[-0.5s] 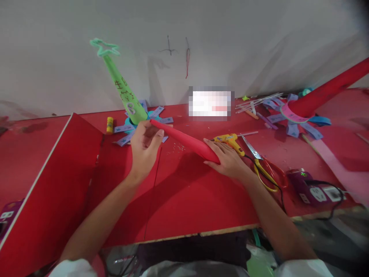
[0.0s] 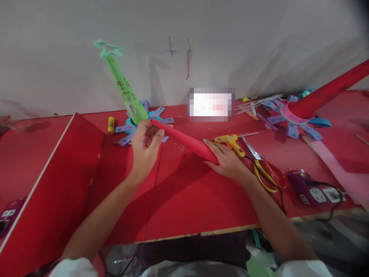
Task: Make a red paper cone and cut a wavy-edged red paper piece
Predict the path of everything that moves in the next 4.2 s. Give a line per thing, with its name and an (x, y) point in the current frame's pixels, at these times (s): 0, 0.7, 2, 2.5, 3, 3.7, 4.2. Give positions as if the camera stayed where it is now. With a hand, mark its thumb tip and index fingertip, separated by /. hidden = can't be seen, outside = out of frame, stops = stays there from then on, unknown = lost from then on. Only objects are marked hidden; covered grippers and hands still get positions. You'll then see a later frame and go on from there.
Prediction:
red paper cone: (189, 142) (189, 143) (191, 167) (196, 162) (196, 161) (186, 157) (184, 156)
yellow hot glue gun: (231, 142) (231, 142) (231, 142) (229, 140) (243, 140) (265, 140) (265, 140)
left hand: (164, 129)/(158, 129) (168, 138)/(173, 122) (192, 177)/(200, 156) (195, 170)/(194, 152) (200, 171)/(203, 155) (192, 161)/(193, 145) (190, 163)/(188, 150)
right hand: (205, 160)/(202, 139) (202, 162)/(200, 141) (205, 163)/(198, 157) (235, 149)/(236, 148) unknown

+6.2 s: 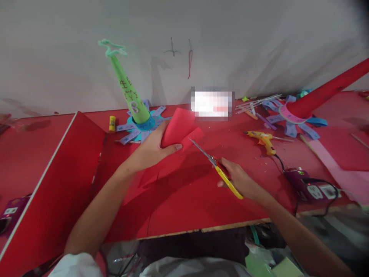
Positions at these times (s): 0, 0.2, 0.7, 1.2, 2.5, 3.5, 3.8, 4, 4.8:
red paper cone: (171, 137) (171, 139) (173, 141) (173, 141) (173, 141) (174, 143) stops
left hand: (183, 143)/(178, 121) (183, 143)/(179, 120) (185, 146)/(183, 120) (186, 146)/(183, 122) (185, 147)/(182, 122) (188, 150)/(185, 125) stops
right hand: (212, 181)/(219, 173) (214, 183)/(213, 170) (213, 180)/(217, 175) (213, 180)/(217, 177) (211, 183)/(215, 177) (214, 185)/(210, 175) (210, 184)/(214, 177) (210, 183)/(217, 177) (211, 183)/(212, 176)

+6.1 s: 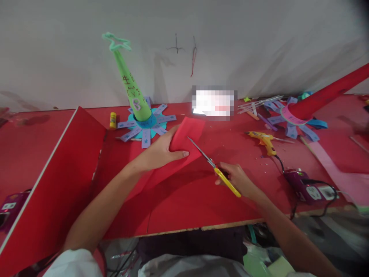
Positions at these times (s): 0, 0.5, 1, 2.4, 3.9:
red paper cone: (176, 145) (177, 147) (176, 147) (175, 163) (176, 167)
right hand: (210, 179)/(221, 177) (210, 181)/(213, 175) (209, 178)/(218, 177) (210, 181)/(214, 177) (212, 182)/(219, 178)

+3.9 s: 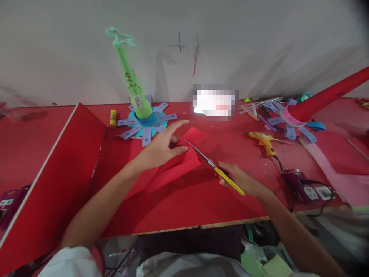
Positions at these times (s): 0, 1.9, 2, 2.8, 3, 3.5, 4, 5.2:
red paper cone: (177, 165) (177, 150) (179, 148) (186, 150) (181, 152) (212, 158) (201, 142) (174, 141)
scissors with yellow and red handles: (217, 169) (229, 160) stops
red paper offcut strip: (196, 137) hidden hidden hidden hidden hidden hidden (195, 147)
left hand: (188, 149)/(190, 124) (180, 119)/(175, 106) (174, 116)/(171, 104) unknown
right hand: (213, 181)/(219, 177) (191, 170)/(190, 137) (180, 174)/(180, 140) (194, 149)/(176, 155) (189, 154)/(188, 137) (197, 150)/(196, 140) (193, 154)/(194, 139) (204, 141)/(202, 154)

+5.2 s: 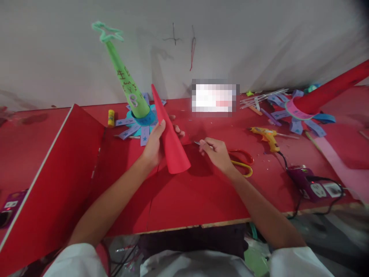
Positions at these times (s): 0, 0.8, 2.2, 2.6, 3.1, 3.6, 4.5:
red paper cone: (170, 140) (160, 135) (164, 138) (171, 141) (165, 94) (161, 81) (169, 86)
scissors with yellow and red handles: (235, 162) (235, 162) (225, 157) (228, 156) (220, 161) (211, 166) (213, 164)
red paper offcut strip: (193, 145) (194, 136) (250, 137) stops
left hand: (168, 119)/(174, 120) (157, 113)/(166, 114) (164, 117)/(169, 120) (175, 120)/(177, 122) (163, 66)/(168, 76) (146, 48)/(157, 58) (160, 51)/(157, 48)
right hand: (201, 140)/(201, 152) (199, 147)/(198, 138) (231, 161)/(234, 159) (239, 160)/(237, 158) (223, 176)/(210, 174) (201, 176)/(209, 176) (202, 173)/(212, 174)

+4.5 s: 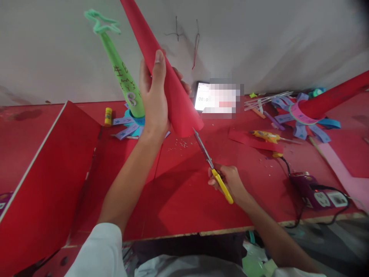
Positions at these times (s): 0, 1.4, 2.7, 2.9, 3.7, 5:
red paper cone: (171, 85) (173, 87) (168, 88) (171, 88) (172, 89) (166, 77)
left hand: (162, 45)/(158, 41) (166, 45)/(169, 56) (159, 40)/(151, 43) (165, 42)/(155, 44) (162, 53)/(164, 62) (178, 54)/(168, 60)
right hand: (202, 179)/(212, 178) (204, 176)/(214, 178) (206, 177)/(215, 175) (206, 177)/(216, 175) (206, 178)/(219, 178) (209, 176)/(213, 177)

